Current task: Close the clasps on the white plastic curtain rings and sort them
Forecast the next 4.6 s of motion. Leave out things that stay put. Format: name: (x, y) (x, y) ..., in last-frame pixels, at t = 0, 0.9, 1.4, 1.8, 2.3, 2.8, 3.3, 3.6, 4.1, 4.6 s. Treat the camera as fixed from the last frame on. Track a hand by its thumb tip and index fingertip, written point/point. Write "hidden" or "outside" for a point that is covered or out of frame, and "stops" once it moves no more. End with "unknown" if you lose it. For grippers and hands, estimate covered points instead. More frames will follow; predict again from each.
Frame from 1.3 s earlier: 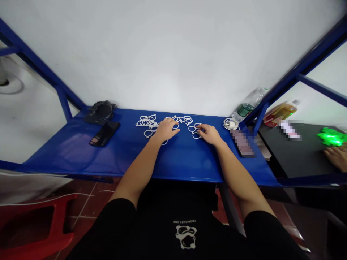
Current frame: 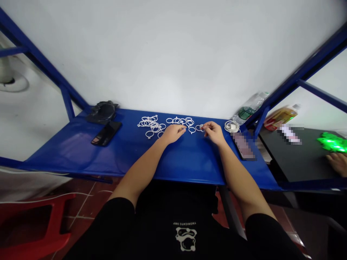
white plastic curtain ring: (202, 127) (206, 124) (205, 123) (184, 138) hidden hidden hidden hidden hidden hidden
white plastic curtain ring: (192, 130) (192, 130) (192, 130) (192, 130) (192, 130) (191, 130) (185, 127) (184, 126) (183, 128) (182, 125)
left hand: (184, 130)/(186, 129) (179, 131)/(180, 132) (179, 130)/(180, 133) (175, 125)/(180, 124) (186, 137)/(183, 140) (187, 137)/(195, 131) (184, 129)/(187, 130) (183, 129)/(187, 128) (182, 131)/(186, 132) (181, 129)/(183, 134)
right hand: (202, 126)/(204, 127) (208, 126)/(204, 126) (209, 126)/(206, 127) (188, 142)/(183, 134) (201, 130)/(198, 123) (201, 133)/(196, 129) (200, 130)/(199, 131) (200, 128)/(200, 127) (194, 133)/(193, 135) (196, 134)/(193, 133)

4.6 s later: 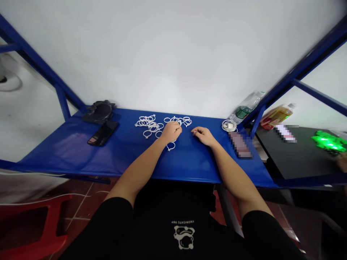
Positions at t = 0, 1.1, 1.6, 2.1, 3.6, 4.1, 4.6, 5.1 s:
white plastic curtain ring: (179, 124) (178, 143) (178, 143) (178, 143) (178, 143) (178, 143) hidden hidden
white plastic curtain ring: (195, 132) (193, 132) (184, 140) stops
left hand: (178, 128)/(180, 134) (179, 128)/(181, 126) (181, 131)/(182, 127) (173, 125)/(180, 121) (175, 118)/(176, 118) (184, 134)/(188, 129) (180, 133)/(183, 130) (177, 122)/(177, 123)
right hand: (194, 133)/(191, 132) (194, 135)/(190, 132) (192, 134)/(187, 123) (189, 133)/(186, 129) (193, 131)/(190, 128) stops

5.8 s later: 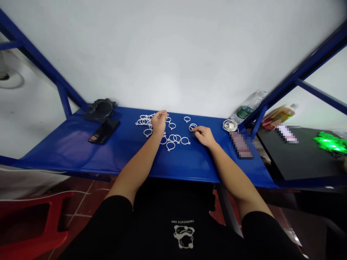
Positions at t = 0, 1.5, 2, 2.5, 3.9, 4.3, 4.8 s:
white plastic curtain ring: (192, 128) (192, 127) (192, 128) (192, 129) (203, 125) stops
white plastic curtain ring: (164, 113) (166, 114) (180, 130) stops
white plastic curtain ring: (172, 126) (172, 126) hidden hidden (175, 120) (173, 117) (175, 122)
left hand: (166, 112)/(166, 111) (166, 118)/(170, 119) (178, 132)/(185, 130) (182, 132)/(185, 128) (176, 121)/(179, 121) (174, 122)/(178, 121) (171, 122)/(174, 127)
right hand: (195, 132)/(191, 131) (187, 135)/(183, 130) (196, 130)/(192, 127) (196, 132)/(193, 131) (210, 115)/(205, 121) (202, 122)/(203, 121) (206, 119)/(206, 119)

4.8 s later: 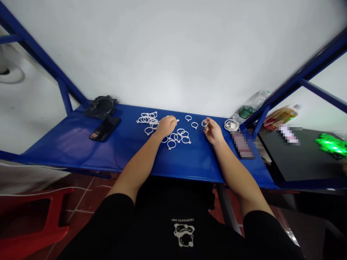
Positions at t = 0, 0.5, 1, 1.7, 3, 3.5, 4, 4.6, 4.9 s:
white plastic curtain ring: (205, 123) (204, 123) (204, 123) (196, 126) (185, 135) stops
white plastic curtain ring: (176, 121) (178, 129) (173, 131) (173, 131) (173, 131) (173, 131) hidden hidden hidden
right hand: (207, 118)/(208, 118) (207, 121)/(207, 118) (205, 122)/(204, 118) (198, 131)/(198, 125) (197, 130)/(193, 129) (196, 130)/(193, 129) (197, 130)/(193, 129) (199, 129)/(194, 131) (198, 130)/(194, 132)

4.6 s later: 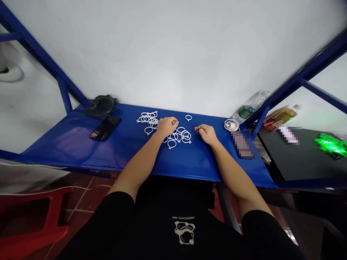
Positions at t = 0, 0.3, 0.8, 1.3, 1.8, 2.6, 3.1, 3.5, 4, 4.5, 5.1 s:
white plastic curtain ring: (189, 117) (189, 117) (189, 117) (195, 123) (197, 122) (193, 124) hidden hidden hidden hidden hidden
white plastic curtain ring: (196, 129) (194, 129) (189, 128) (189, 128) (189, 128) (189, 128) hidden hidden hidden hidden hidden
bunch of white plastic curtain rings: (148, 121) (148, 121) (148, 121) (152, 121) (162, 124) (165, 127) (173, 131) (175, 131) (177, 132) (179, 127) (184, 123)
left hand: (178, 121)/(178, 122) (176, 121)/(178, 119) (177, 122)/(175, 124) (159, 112)/(157, 110) (166, 122)/(165, 118) (166, 123)/(165, 117) (173, 139)/(172, 119) (174, 143)/(173, 122) (172, 149)/(176, 125) (179, 139)/(179, 121) (182, 129)/(181, 118)
right hand: (199, 129)/(195, 130) (198, 130)/(194, 132) (190, 122)/(185, 117) (194, 121)/(193, 122) (196, 124)/(192, 124) (196, 128)/(190, 123) (184, 137)/(183, 125) (179, 152)/(177, 128) unknown

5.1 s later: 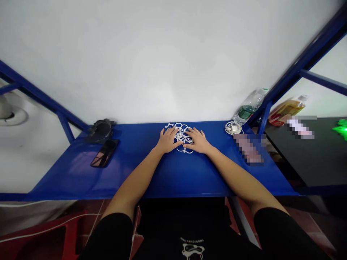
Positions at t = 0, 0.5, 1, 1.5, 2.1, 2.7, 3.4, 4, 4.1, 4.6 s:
white plastic curtain ring: hidden hidden hidden hidden (178, 139) (180, 142) (181, 145) (151, 149) stops
left hand: (181, 141)/(179, 130) (177, 138)/(175, 129) (175, 138)/(174, 131) (173, 137)/(173, 133) (180, 140)/(180, 141) (182, 143)/(182, 143) (180, 144)/(180, 145) (153, 143)/(150, 144) (157, 141)/(154, 142) (176, 148)/(178, 147)
right hand: (182, 146)/(184, 132) (186, 144)/(186, 132) (190, 138)/(189, 133) (192, 134)/(192, 135) (183, 138)/(182, 134) (184, 143)/(182, 142) (184, 143)/(183, 144) (180, 152)/(177, 149) (181, 151)/(178, 147) (181, 154)/(183, 150)

